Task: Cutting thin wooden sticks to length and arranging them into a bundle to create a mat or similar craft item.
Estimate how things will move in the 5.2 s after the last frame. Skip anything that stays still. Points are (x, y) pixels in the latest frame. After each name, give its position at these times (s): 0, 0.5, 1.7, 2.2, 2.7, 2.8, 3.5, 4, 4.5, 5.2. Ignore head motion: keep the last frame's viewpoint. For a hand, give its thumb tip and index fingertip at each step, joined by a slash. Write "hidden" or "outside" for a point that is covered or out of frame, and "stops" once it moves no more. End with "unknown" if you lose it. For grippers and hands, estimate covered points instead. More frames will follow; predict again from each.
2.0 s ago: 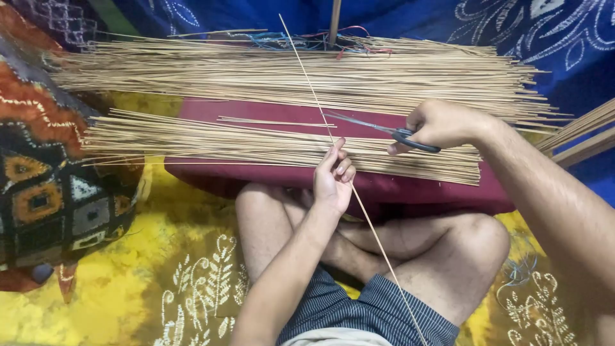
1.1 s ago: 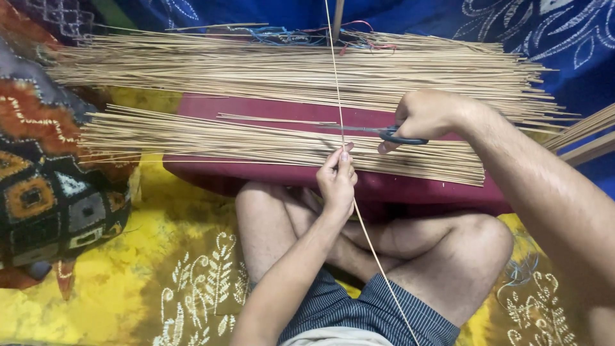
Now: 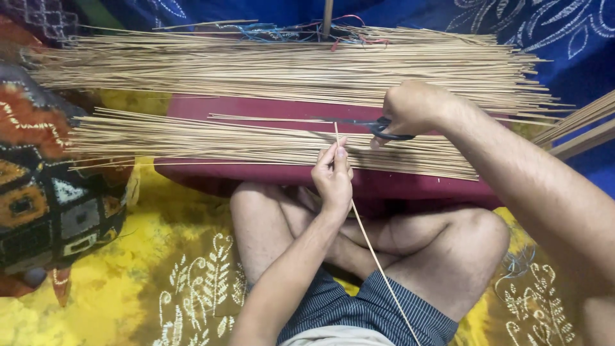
black-handled scissors: (373, 125) (386, 115) (391, 117) stops
long thin wooden sticks: (364, 235) (362, 233) (468, 172) (407, 157) (362, 158) (353, 157) (289, 153) (289, 151) hidden hidden
left hand: (342, 150)/(344, 136) (319, 142)/(322, 130) (355, 161)/(348, 136) (308, 146)/(307, 147) (368, 169)/(370, 162) (362, 164)/(365, 162) (327, 150)/(330, 148) (326, 153)/(329, 147) (333, 160)/(335, 140) (300, 75)/(289, 59)
right hand: (378, 145)/(401, 129) (416, 127)/(413, 115) (382, 158)/(372, 155) (422, 162)/(413, 156) (387, 170)/(387, 171) (396, 168)/(396, 169) (475, 161)/(481, 154) (472, 164)/(478, 156) (457, 172)/(481, 152) (348, 106)/(345, 101)

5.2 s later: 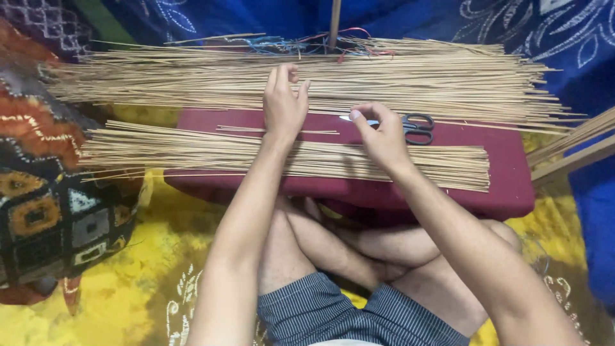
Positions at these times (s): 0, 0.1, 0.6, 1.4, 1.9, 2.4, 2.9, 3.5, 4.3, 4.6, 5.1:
short wooden stick offcut: hidden hidden hidden hidden (247, 107) (244, 105) (220, 110) (228, 113) (273, 127) stops
left hand: (306, 85)/(296, 70) (301, 67)/(296, 47) (267, 80)/(265, 79) (251, 124)/(245, 123) (275, 115)/(272, 112) (287, 111)/(283, 107) (263, 113)/(264, 114) (255, 118)/(256, 120) (283, 134)/(283, 132) (284, 129)/(283, 132) (292, 120)/(291, 115)
right hand: (354, 115)/(351, 110) (345, 119)/(342, 115) (331, 92)/(330, 56) (314, 126)/(315, 124) (326, 113)/(326, 103) (328, 109)/(328, 102) (325, 109)/(328, 104) (324, 111)/(326, 107) (326, 113)/(326, 108) (326, 112)/(326, 108) (337, 106)/(337, 101)

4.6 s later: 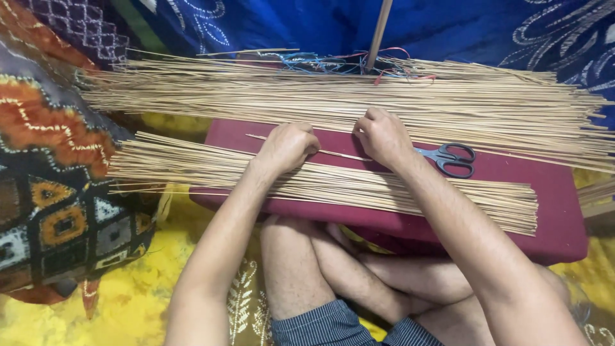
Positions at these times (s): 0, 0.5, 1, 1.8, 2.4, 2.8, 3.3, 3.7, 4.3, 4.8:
long thin wooden sticks: hidden hidden hidden hidden (312, 165) (287, 171) (289, 185) (291, 170) stops
left hand: (315, 150)/(313, 152) (323, 141)/(323, 136) (330, 117)/(331, 112) (334, 117)/(335, 120) (366, 182)/(377, 163) (331, 186)/(341, 182) (378, 196)/(378, 197) (382, 183)/(385, 184) (374, 190)/(377, 183) (372, 191)/(379, 182)
right hand: (359, 134)/(359, 130) (371, 129)/(371, 124) (386, 124)/(388, 115) (402, 127)/(404, 122) (418, 178)/(416, 177) (486, 204)/(485, 199) (491, 214)/(489, 204) (513, 204)/(512, 195) (512, 205)/(515, 200) (519, 215)/(519, 210)

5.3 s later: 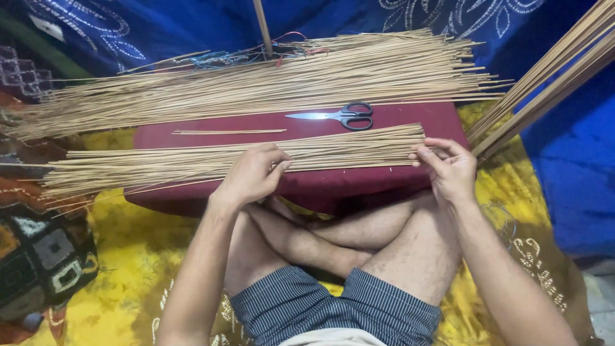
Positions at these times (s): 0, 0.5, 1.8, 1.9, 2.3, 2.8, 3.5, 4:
long thin wooden sticks: (216, 161) (216, 172) (299, 198) (306, 201) (342, 209) (358, 225) (374, 232) (352, 206)
left hand: (284, 165)/(287, 165) (283, 172)/(286, 179) (292, 201)/(290, 200) (300, 203)/(299, 204) (311, 211)/(308, 208) (326, 220)/(320, 222) (312, 214)/(306, 215) (297, 183)/(296, 164)
right hand: (422, 150)/(427, 140) (428, 151)/(441, 136) (400, 198)/(394, 193) (378, 206)/(374, 201) (369, 216)/(367, 213) (337, 226)/(335, 223) (343, 223)/(336, 222) (342, 201)/(334, 208)

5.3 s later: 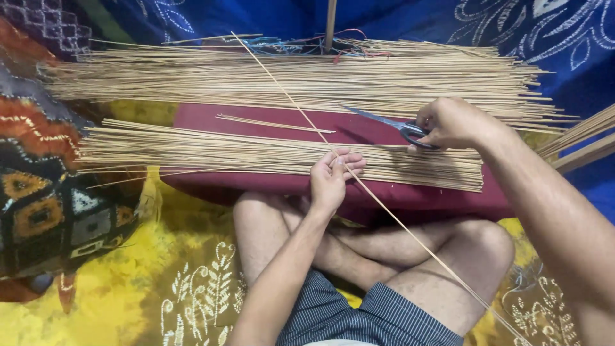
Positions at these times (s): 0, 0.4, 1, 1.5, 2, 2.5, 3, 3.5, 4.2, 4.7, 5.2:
black-handled scissors: (402, 128) (384, 149) (374, 150) (374, 149) (375, 148) (392, 125) stops
long thin wooden sticks: (379, 202) (374, 198) (372, 197) (371, 202) (372, 203) (403, 249) (403, 246) (441, 198) (445, 181) (381, 179) (286, 161)
left hand: (338, 158)/(347, 149) (345, 159)/(354, 150) (346, 161)/(357, 151) (348, 162)/(359, 151) (348, 161)/(359, 152) (345, 159)/(355, 149) (332, 155)/(342, 146) (247, 129)/(251, 116) (331, 175)/(336, 173) (354, 186)/(353, 176) (301, 161)/(303, 160)
right hand: (416, 149)/(422, 136) (398, 166)/(413, 154) (391, 160)/(403, 154) (398, 151)/(406, 147) (399, 153)/(406, 145) (406, 142)/(414, 128) (379, 152)/(376, 154) (398, 184)/(397, 194) (408, 187)/(400, 182) (405, 188)/(401, 188) (465, 175)/(460, 170)

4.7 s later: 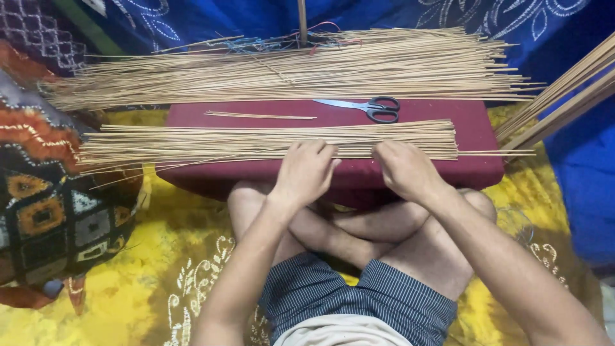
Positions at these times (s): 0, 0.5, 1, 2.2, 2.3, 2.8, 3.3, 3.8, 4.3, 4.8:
long thin wooden sticks: (360, 154) (273, 146) (254, 141) (264, 133) (263, 134) (266, 139) hidden hidden hidden hidden
left hand: (335, 161)/(334, 153) (286, 144)/(288, 143) (254, 154)/(258, 143) (283, 132)/(284, 127) (285, 132)/(287, 128) (289, 142)/(287, 141) (304, 153)/(298, 127) stops
right hand: (383, 160)/(380, 160) (440, 145)/(437, 141) (422, 139)/(416, 138) (451, 139)/(447, 133) (451, 142)/(451, 134) (453, 144)/(453, 137) (428, 170)/(461, 138) (426, 173)/(456, 135) (426, 148)/(458, 122) (434, 132)/(460, 119)

